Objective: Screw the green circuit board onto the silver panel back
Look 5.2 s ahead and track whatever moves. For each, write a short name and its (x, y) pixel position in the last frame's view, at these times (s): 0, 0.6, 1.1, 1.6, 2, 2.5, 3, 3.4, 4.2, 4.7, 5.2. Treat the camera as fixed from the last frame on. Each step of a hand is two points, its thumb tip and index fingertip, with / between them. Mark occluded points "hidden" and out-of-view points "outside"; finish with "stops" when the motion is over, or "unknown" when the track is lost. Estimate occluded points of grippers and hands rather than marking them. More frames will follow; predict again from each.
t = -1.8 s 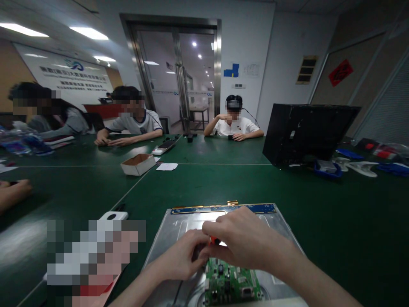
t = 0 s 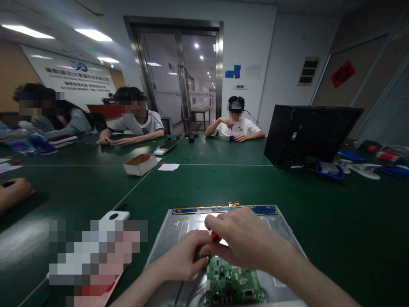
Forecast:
right hand: (205, 246)/(213, 237) (211, 240)/(212, 235) (211, 240)/(211, 234) (212, 240)/(211, 234) (207, 240)/(212, 235) (207, 240)/(212, 235) (211, 237)/(210, 231) (212, 238)/(210, 231) (206, 239)/(208, 231) (210, 239)/(208, 231) (213, 242)/(208, 233)

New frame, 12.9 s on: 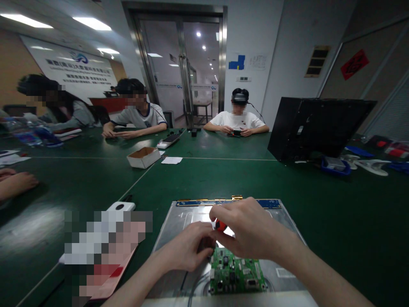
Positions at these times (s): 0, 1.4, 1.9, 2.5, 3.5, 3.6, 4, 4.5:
orange and black screwdriver: (220, 226) (231, 210) (234, 206) (241, 207) (236, 223) stops
left hand: (211, 252)/(214, 250) (201, 235)/(209, 231) (214, 228)/(212, 231) (206, 273)/(210, 281) (205, 291)/(214, 295) (206, 291)/(213, 294) (207, 287)/(212, 295) (208, 288)/(214, 293)
right hand: (213, 232)/(217, 227) (221, 217)/(225, 210) (225, 211)/(228, 205) (243, 200)/(250, 201) (236, 218)/(240, 217) (236, 217)/(239, 215) stops

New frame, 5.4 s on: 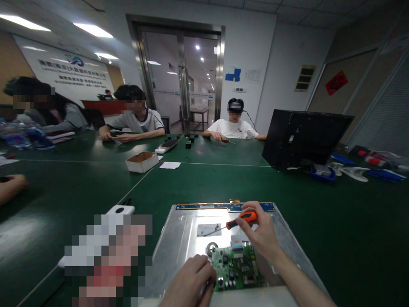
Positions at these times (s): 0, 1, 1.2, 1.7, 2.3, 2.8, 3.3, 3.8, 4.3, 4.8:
orange and black screwdriver: (236, 223) (235, 222) (235, 228) (238, 225) (236, 232) (236, 236) (232, 244) (228, 250) (227, 254) (225, 258)
left hand: (208, 283)/(215, 291) (210, 279)/(214, 288) (211, 279)/(213, 287) (209, 282)/(215, 292) (208, 285)/(216, 295) (211, 288)/(215, 299) (207, 291)/(213, 287) stops
right hand: (237, 217)/(241, 212) (236, 209)/(238, 198) (238, 220)/(241, 200) (241, 215)/(242, 198) (239, 224)/(240, 202) (237, 235)/(239, 209) (233, 249)/(236, 218) (229, 260)/(229, 226) (228, 262)/(227, 230) (226, 267)/(227, 233)

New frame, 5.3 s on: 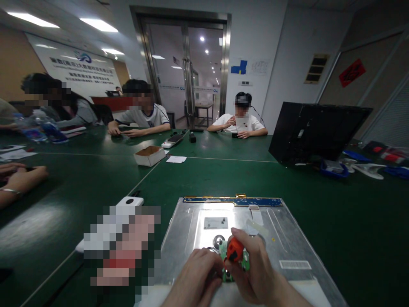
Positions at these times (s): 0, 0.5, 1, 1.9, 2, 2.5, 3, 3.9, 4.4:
right hand: (233, 264)/(234, 228) (231, 274)/(231, 239) (229, 265)/(230, 236) (230, 260)/(230, 240) (230, 262)/(229, 243) (232, 264)/(228, 235) (230, 262)/(229, 239) (231, 262)/(231, 236) (230, 262)/(231, 234)

